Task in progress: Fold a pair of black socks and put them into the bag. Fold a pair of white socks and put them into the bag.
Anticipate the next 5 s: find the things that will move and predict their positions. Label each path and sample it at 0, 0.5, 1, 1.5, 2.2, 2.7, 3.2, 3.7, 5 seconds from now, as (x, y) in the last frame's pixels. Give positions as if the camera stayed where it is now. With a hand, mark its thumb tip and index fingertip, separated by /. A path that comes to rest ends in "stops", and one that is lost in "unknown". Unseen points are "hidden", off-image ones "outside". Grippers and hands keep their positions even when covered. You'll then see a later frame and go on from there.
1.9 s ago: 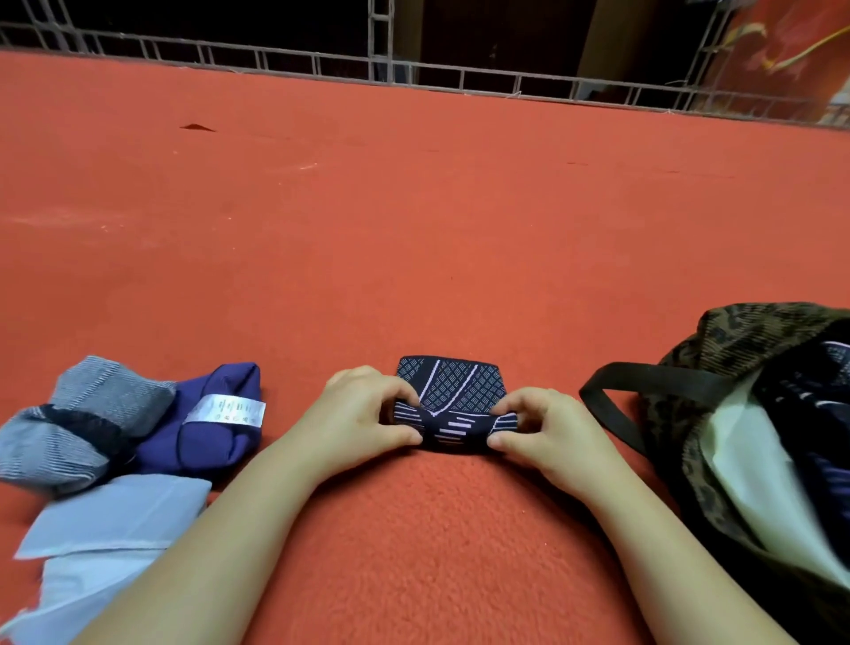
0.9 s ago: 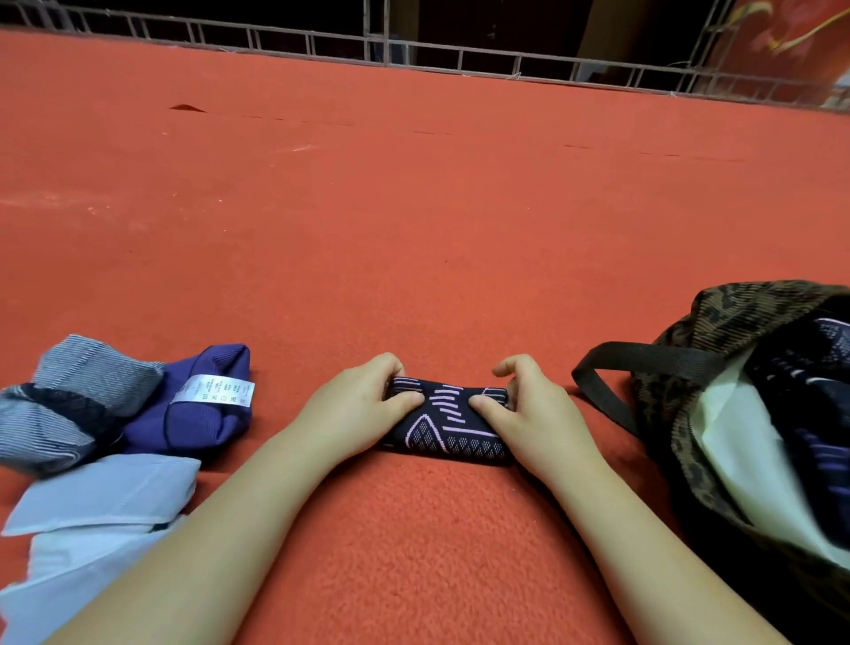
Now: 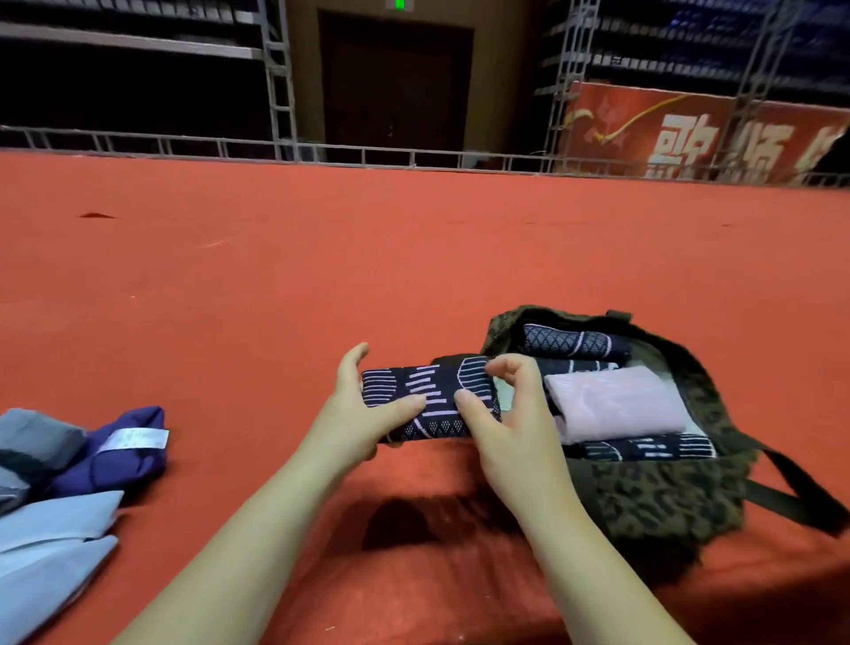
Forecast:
black patterned socks: (429, 400) (642, 350) (606, 382) (674, 384) hidden hidden hidden hidden hidden
white patterned socks: (46, 552) (46, 552) (46, 552) (46, 552) (46, 552) (62, 565) (276, 435) (327, 412) (332, 405)
left hand: (427, 396)/(375, 339) (615, 357)/(586, 305) (573, 374)/(564, 349) (482, 387)/(489, 372) (66, 495)/(75, 499) (71, 583)/(49, 584) (227, 389)/(249, 417) (258, 360)/(258, 390) (235, 370)/(265, 374)
right hand: (459, 392)/(480, 372) (674, 339)/(654, 338) (631, 374)/(605, 369) (520, 362)/(509, 346) (196, 501)/(200, 487) (163, 514)/(159, 512) (276, 402)/(288, 402) (348, 381)/(338, 382) (370, 369)/(362, 376)

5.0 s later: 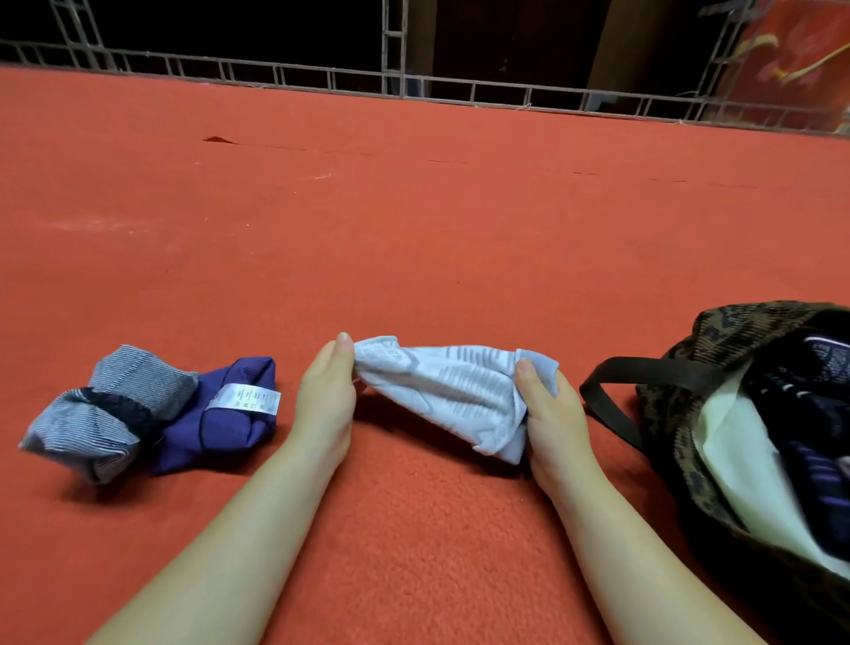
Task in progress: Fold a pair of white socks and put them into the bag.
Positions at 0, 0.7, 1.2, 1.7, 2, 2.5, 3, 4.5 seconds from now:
white patterned socks: (454, 392) (442, 394) (449, 421) (471, 417) (468, 433) (465, 440) (444, 429) (443, 446)
left hand: (348, 333)/(381, 342) (455, 395)/(460, 403) (427, 372)/(400, 390) (472, 412)/(476, 401) (462, 417)/(452, 402) (449, 401)/(440, 404) (414, 363)/(428, 393) (388, 343)/(392, 362)
right hand: (516, 358)/(496, 363) (518, 363)/(457, 361) (474, 383)/(501, 413) (479, 363)/(467, 392) (511, 357)/(446, 391) (508, 356)/(429, 384) (480, 391)/(501, 403) (479, 405)/(475, 401)

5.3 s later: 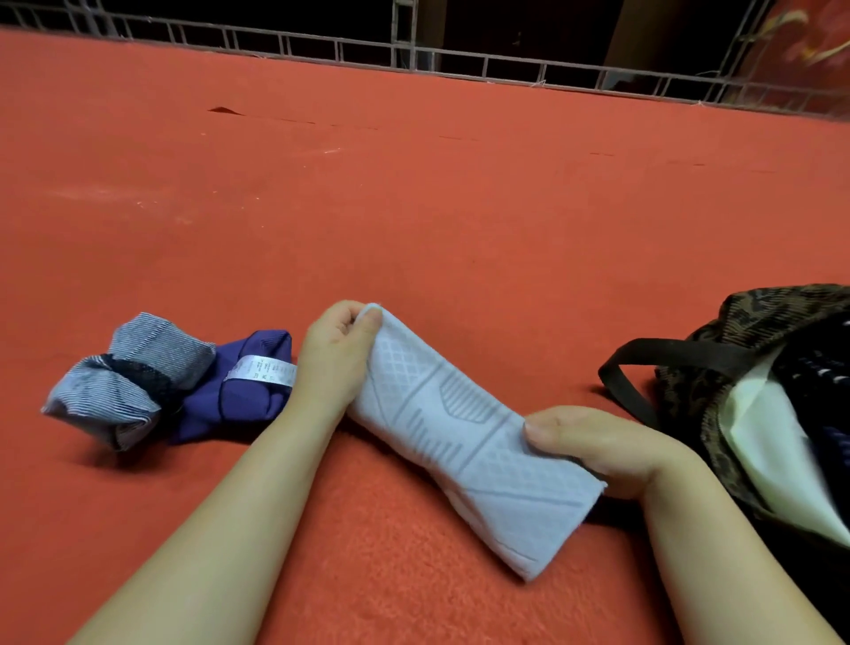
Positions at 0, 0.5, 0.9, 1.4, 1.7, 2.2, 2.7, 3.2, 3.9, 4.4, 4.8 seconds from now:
white patterned socks: (465, 439) (476, 451) (479, 464) (485, 415) (471, 268) (452, 403) (452, 417) (452, 430) (513, 403) (845, 366) (815, 367)
left hand: (373, 306)/(380, 322) (425, 390)/(396, 325) (428, 374)/(403, 330) (451, 361)/(435, 304) (446, 262)/(449, 186) (418, 447)/(430, 375) (427, 446)/(412, 431) (421, 394)/(410, 405) (559, 384)/(533, 327) outside outside
right hand: (504, 434)/(499, 471) (490, 438)/(504, 458) (474, 424)/(460, 374) (510, 366)/(509, 321) (497, 282)/(514, 238) (480, 456)/(481, 419) (493, 435)/(508, 436) (491, 393)/(492, 388) (637, 415)/(644, 379) outside outside

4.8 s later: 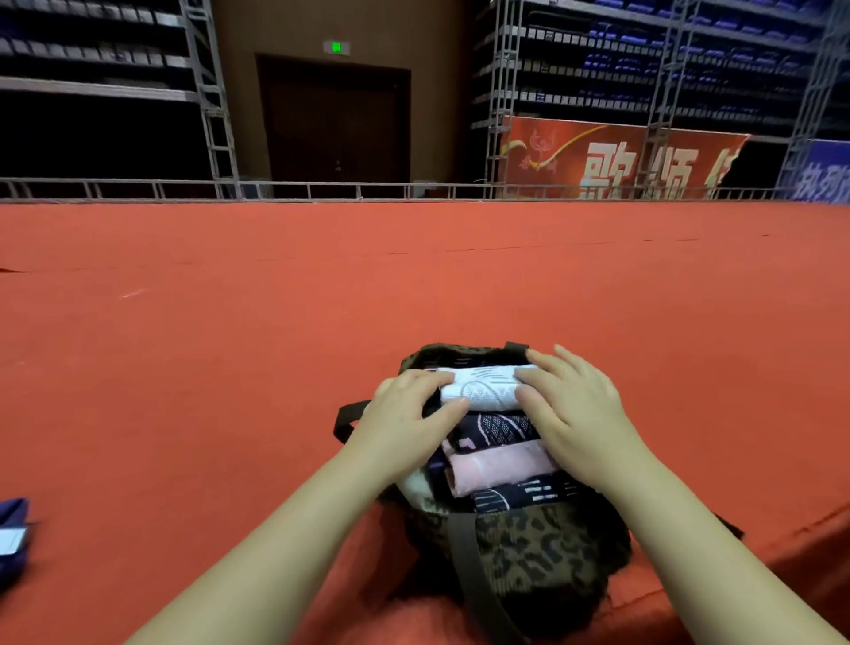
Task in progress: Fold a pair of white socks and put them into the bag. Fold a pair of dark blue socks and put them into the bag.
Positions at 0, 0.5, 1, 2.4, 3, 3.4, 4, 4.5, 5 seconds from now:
white patterned socks: (486, 388) (527, 374) (527, 374) hidden hidden hidden hidden hidden hidden
dark blue socks with white tag: (12, 541) (12, 541) (12, 541) (170, 492) (197, 511) (175, 500) (153, 513) (185, 515) (187, 508)
left hand: (467, 399)/(459, 375) (341, 432)/(346, 415) outside (81, 452)/(87, 465) (185, 544)/(184, 515) (96, 471)/(87, 483) (104, 478)/(85, 473) (163, 501)/(145, 506) (137, 507)/(105, 503)
right hand: (519, 381)/(505, 373) (386, 398)/(392, 376) (128, 534)/(124, 541) (202, 439)/(195, 472) (213, 452)/(225, 483) (246, 436)/(262, 466) (152, 488)/(193, 507) (179, 454)/(178, 489) (208, 448)/(192, 470)

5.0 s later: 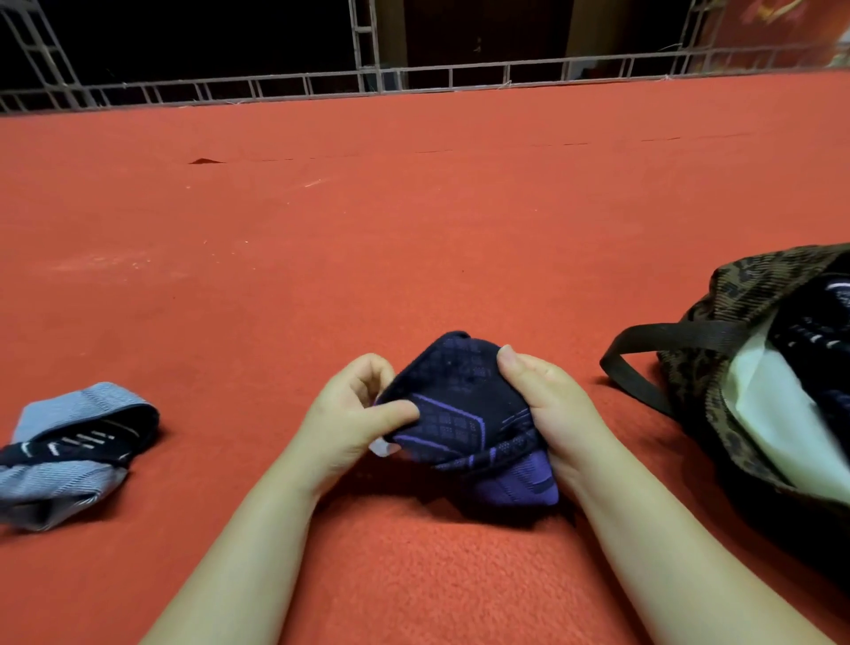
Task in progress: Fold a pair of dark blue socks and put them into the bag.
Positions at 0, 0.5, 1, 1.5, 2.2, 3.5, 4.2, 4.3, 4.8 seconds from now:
dark blue socks with white tag: (467, 419) (468, 411) (476, 422) (472, 401) (442, 442) (484, 393) (452, 433) stops
left hand: (424, 410)/(390, 398) (368, 345)/(371, 361) (410, 367)/(414, 361) (478, 456)/(432, 441) (340, 335)/(362, 362) (358, 177)/(356, 199) (438, 392)/(385, 339) (429, 388)/(396, 338) (420, 369)/(396, 317)
right hand: (495, 354)/(467, 376) (497, 347)/(468, 372) (469, 357)/(449, 368) (497, 356)/(496, 369) (395, 456)/(425, 449) (464, 314)/(455, 329) (487, 366)/(494, 359) (484, 369)/(489, 352) (489, 376)/(470, 352)

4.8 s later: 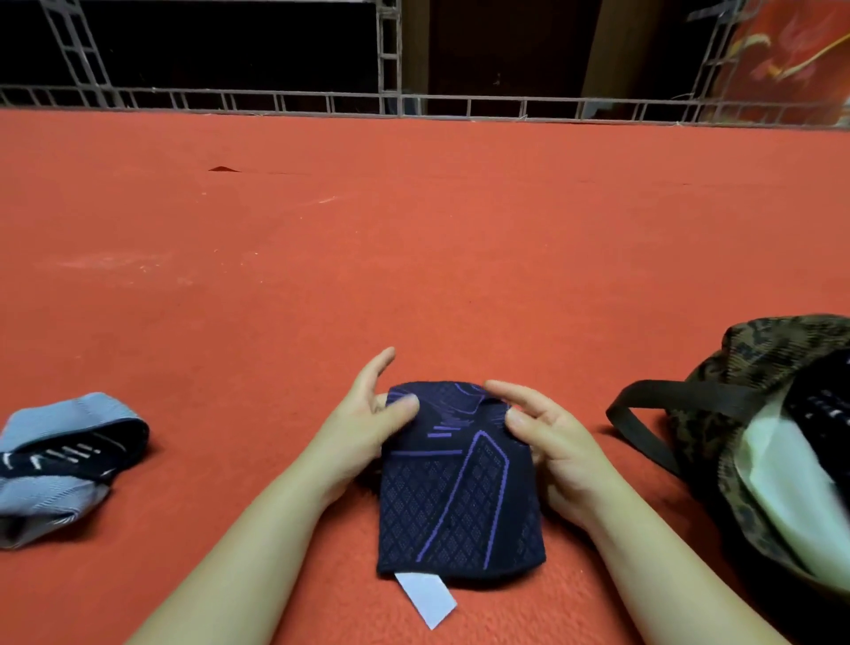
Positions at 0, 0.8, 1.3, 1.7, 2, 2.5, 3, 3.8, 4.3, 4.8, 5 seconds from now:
dark blue socks with white tag: (458, 479) (411, 463) (424, 469) (425, 469) (423, 488) (418, 512) (463, 474) outside outside outside outside
leopard-print tote bag: (776, 463) (776, 463) (776, 463) (776, 463) (776, 463) (776, 463) (776, 463) (776, 463) (776, 463) (810, 540) (819, 522)
left hand: (421, 404)/(401, 346) (377, 509)/(394, 387) (384, 501)/(402, 449) (388, 487)/(385, 466) (386, 454)/(381, 444) (382, 511)/(366, 489) (425, 459)/(421, 435) outside outside outside outside
right hand: (495, 421)/(474, 390) (440, 515)/(450, 496) (441, 553)/(443, 472) (442, 539)/(448, 508) (472, 478)/(476, 477) (439, 503)/(475, 504) (494, 464)/(516, 453) outside outside outside outside

